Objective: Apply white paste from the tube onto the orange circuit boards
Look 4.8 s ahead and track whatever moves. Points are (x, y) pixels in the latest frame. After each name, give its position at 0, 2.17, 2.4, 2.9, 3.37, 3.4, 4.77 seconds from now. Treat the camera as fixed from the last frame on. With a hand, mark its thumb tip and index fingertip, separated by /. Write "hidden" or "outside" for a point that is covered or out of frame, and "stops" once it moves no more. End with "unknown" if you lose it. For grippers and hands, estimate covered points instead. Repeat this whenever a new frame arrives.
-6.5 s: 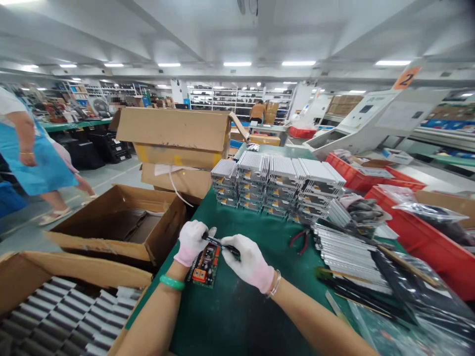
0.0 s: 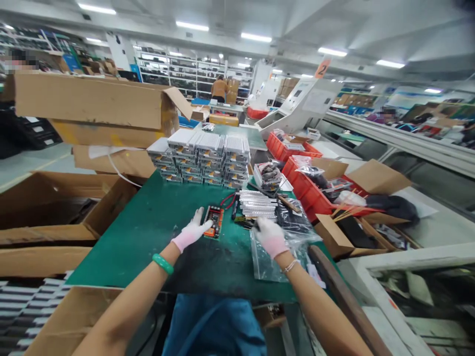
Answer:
orange circuit board: (214, 222) (222, 253) stops
cardboard box of metal housings: (45, 302) (45, 302) (45, 302) (45, 302) (45, 302) (45, 302) outside

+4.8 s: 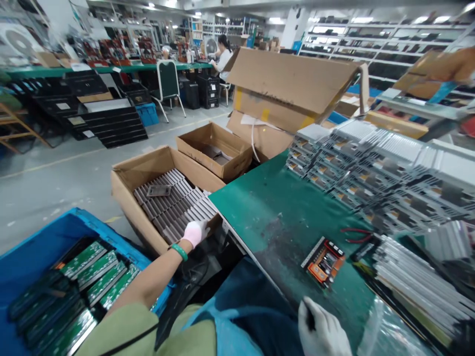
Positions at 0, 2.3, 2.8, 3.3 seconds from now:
stack of orange circuit boards: hidden hidden outside (128, 223)

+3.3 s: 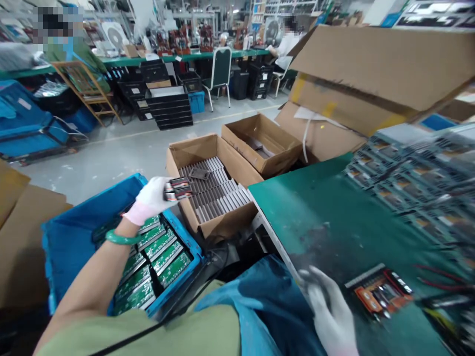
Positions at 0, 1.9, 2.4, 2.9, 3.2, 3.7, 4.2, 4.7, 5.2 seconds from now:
stack of orange circuit boards: (178, 189) (350, 250) stops
stack of orange circuit boards: hidden hidden hidden hidden hidden hidden (164, 247) (230, 276) outside
left hand: (178, 197)/(173, 181) (145, 297)/(142, 295) (158, 260)/(155, 260) unknown

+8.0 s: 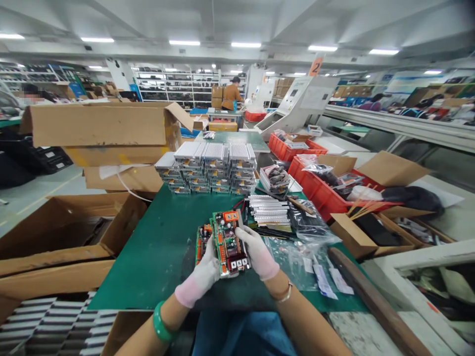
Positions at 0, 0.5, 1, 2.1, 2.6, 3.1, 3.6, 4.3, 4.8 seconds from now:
stack of orange circuit boards: (229, 242) (222, 244) (208, 241) (192, 223) (190, 224) (192, 225) (199, 232) (190, 225) (187, 217)
thin metal strip: hidden hidden hidden (229, 226) (208, 228) (218, 228) (222, 230) (228, 236) (211, 223)
left hand: (217, 256)/(215, 230) (231, 267)/(212, 229) (213, 263)/(200, 225) (197, 229)/(183, 214) (196, 223)/(187, 216) (204, 228)/(188, 217) (208, 226)/(200, 222) (211, 238)/(181, 218) (204, 223)/(183, 214)
right hand: (235, 228)/(231, 228) (235, 227)/(233, 225) (270, 218)/(265, 211) (229, 228)/(223, 224) (205, 239)/(204, 221) (212, 234)/(207, 227) (216, 235)/(213, 231) (231, 236)/(226, 227) (216, 228)/(213, 218)

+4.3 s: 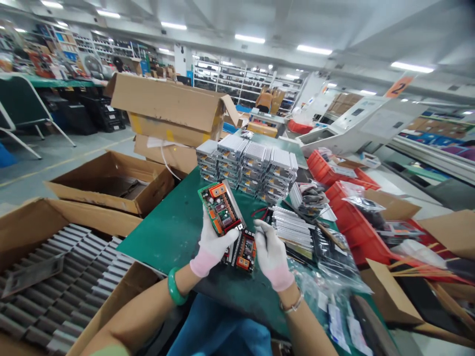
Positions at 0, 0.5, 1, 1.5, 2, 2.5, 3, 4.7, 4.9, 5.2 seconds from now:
stack of orange circuit boards: (230, 252) (230, 252) (230, 252) (230, 252) (230, 252) (230, 252) (230, 252) (230, 252) (230, 252) (230, 233)
stack of orange circuit boards: (222, 209) (218, 201) (221, 197) (224, 196) (220, 188) (218, 195) (221, 193) hidden hidden (209, 197)
thin metal strip: (252, 232) (234, 215) (229, 212) (239, 188) (251, 192) (243, 200) (236, 207) stops
left hand: (240, 228)/(213, 200) (233, 212)/(213, 197) (233, 202)/(217, 190) (233, 204)/(220, 189) (222, 191)/(218, 178) (220, 195)/(219, 189) (221, 197)/(220, 183) unknown
right hand: (255, 234)/(252, 223) (239, 221)/(237, 211) (243, 214)/(241, 207) (255, 207)/(263, 191) (251, 194)/(251, 195) unknown

